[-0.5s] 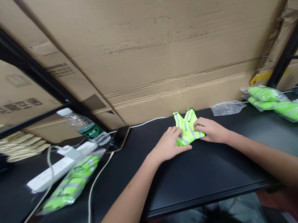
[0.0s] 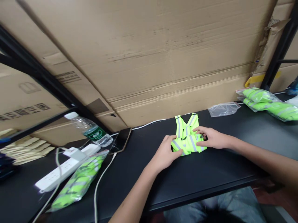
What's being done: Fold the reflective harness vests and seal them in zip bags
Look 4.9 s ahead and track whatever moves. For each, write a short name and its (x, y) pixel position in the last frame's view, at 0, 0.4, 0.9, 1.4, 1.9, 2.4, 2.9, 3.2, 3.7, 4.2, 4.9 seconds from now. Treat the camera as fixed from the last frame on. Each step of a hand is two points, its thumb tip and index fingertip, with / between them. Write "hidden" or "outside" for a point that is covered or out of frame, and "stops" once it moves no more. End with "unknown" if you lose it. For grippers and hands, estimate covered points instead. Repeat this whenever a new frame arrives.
neon green reflective harness vest: (188, 138) (193, 145) (195, 147) (199, 157) (200, 156) (196, 153) (199, 154) (204, 153) (200, 145) (201, 150) (199, 152)
left hand: (181, 150)/(178, 137) (190, 169)/(191, 160) (189, 169)/(190, 156) (199, 191)/(196, 172) (198, 176)/(196, 164) (179, 167)/(165, 148) (171, 176)/(167, 160) (170, 177)/(172, 163) (244, 180)/(232, 155) (236, 196)/(234, 167) (240, 200)/(235, 170)
right hand: (196, 144)/(192, 134) (208, 166)/(199, 153) (210, 159)/(202, 147) (222, 193)/(207, 163) (216, 179)/(207, 159) (217, 168)/(217, 158) (236, 142)/(238, 135) (247, 142)/(253, 129) (200, 130)/(196, 125) (197, 126)/(192, 120) (194, 122)/(190, 120)

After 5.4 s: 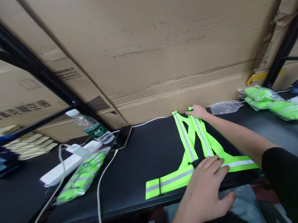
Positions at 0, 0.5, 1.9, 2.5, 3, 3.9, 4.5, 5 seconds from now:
neon green reflective harness vest: (199, 151) (198, 152) (198, 151) (204, 155) (204, 156) (206, 154) (208, 154) (207, 145)
left hand: (238, 198)/(233, 168) (240, 212)/(231, 175) (235, 206)/(233, 186) (172, 198)/(175, 179) (171, 195)/(169, 177) (172, 197)/(172, 182) (190, 193)/(187, 174) (218, 177)/(213, 160)
right hand: (190, 111)/(191, 109) (189, 104)/(192, 102) (193, 128)/(190, 118) (238, 169)/(223, 156) (217, 182)/(206, 170) (220, 174)/(213, 157) (222, 175)/(216, 155) (224, 171)/(216, 163)

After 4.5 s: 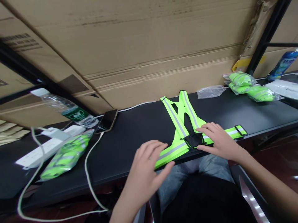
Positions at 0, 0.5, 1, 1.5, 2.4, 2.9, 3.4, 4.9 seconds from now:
neon green reflective harness vest: (188, 130) (189, 124) (188, 125) (185, 126) (183, 122) (183, 124) (183, 127) (182, 127)
left hand: (170, 160)/(168, 146) (195, 148)/(193, 135) (188, 149)/(189, 137) (191, 151)/(190, 140) (201, 145)/(200, 132) (193, 147)/(193, 135) (177, 150)/(179, 141) (178, 147)/(180, 140)
right hand: (198, 146)/(195, 131) (201, 143)/(195, 138) (209, 139)/(204, 137) (206, 140)/(200, 134) (205, 132)/(199, 123) (203, 145)/(196, 141) (202, 142)/(195, 137) (193, 143)/(189, 139)

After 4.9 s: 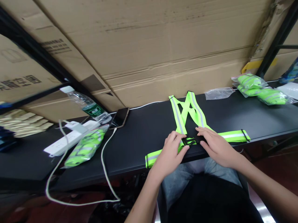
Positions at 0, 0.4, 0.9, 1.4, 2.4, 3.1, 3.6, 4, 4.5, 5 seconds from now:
neon green reflective harness vest: (191, 126) (190, 125) (189, 126) (189, 126) (190, 127) (189, 126) (196, 124) (197, 123) (196, 125) (193, 126)
left hand: (187, 145)/(188, 138) (186, 144)/(188, 137) (186, 145)/(187, 137) (187, 145)/(188, 138) (188, 147)/(189, 139) (193, 148)/(191, 139) (206, 150)/(203, 136) (209, 153)/(202, 138) (210, 156)/(203, 138) (218, 155)/(210, 138)
right hand: (201, 142)/(197, 137) (202, 141)/(197, 137) (201, 141)/(196, 137) (200, 141)/(195, 138) (202, 144)/(196, 136) (202, 145)/(199, 135) (239, 128)/(248, 129) (240, 128)/(245, 133) (237, 125)/(243, 122) unknown

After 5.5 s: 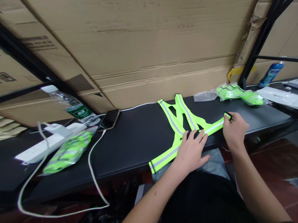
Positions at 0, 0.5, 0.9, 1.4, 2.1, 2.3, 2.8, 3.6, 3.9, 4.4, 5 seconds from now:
neon green reflective harness vest: (186, 126) (181, 125) (181, 125) (182, 127) (191, 122) (185, 114) (184, 116) (184, 135) (184, 128) (182, 127) (185, 129)
left hand: (211, 156)/(208, 135) (204, 152)/(203, 134) (187, 151)/(194, 145) (173, 161)/(172, 147) (191, 125)/(178, 114) (206, 128)/(201, 121) (199, 133)/(201, 134) (180, 162)/(187, 154) (180, 138)/(182, 139) (179, 136)/(180, 137) (175, 138)/(176, 137)
right hand: (223, 116)/(225, 115) (204, 126)/(199, 125) (191, 137)/(184, 134) (184, 149)/(181, 137) (186, 152)/(183, 141) (187, 152)/(183, 142) (204, 136)/(196, 129) (207, 153)/(199, 146) (200, 136)/(197, 136) (197, 131)/(195, 131) (195, 132)/(198, 136)

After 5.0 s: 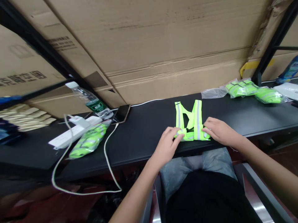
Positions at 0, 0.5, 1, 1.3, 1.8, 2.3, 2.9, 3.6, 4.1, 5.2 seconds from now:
neon green reflective harness vest: (192, 125) (190, 125) (193, 133) (190, 132) (190, 128) (188, 128) (188, 130) (185, 127) (186, 130) (185, 132)
left hand: (182, 134)/(183, 133) (181, 127)/(182, 130) (191, 149)/(186, 139) (192, 148)/(186, 138) (187, 145)/(187, 134) (186, 145)/(189, 136) (188, 147)/(187, 138) (179, 127)/(179, 129) (187, 142)/(181, 130) (182, 135)/(177, 130)
right hand: (202, 129)/(205, 133) (200, 125)/(200, 124) (208, 143)/(203, 133) (206, 145)/(202, 133) (204, 138)/(197, 129) (204, 136)/(202, 134) (201, 144)/(201, 137) (194, 131)/(191, 127) (198, 142)/(191, 130) (189, 142)/(189, 131)

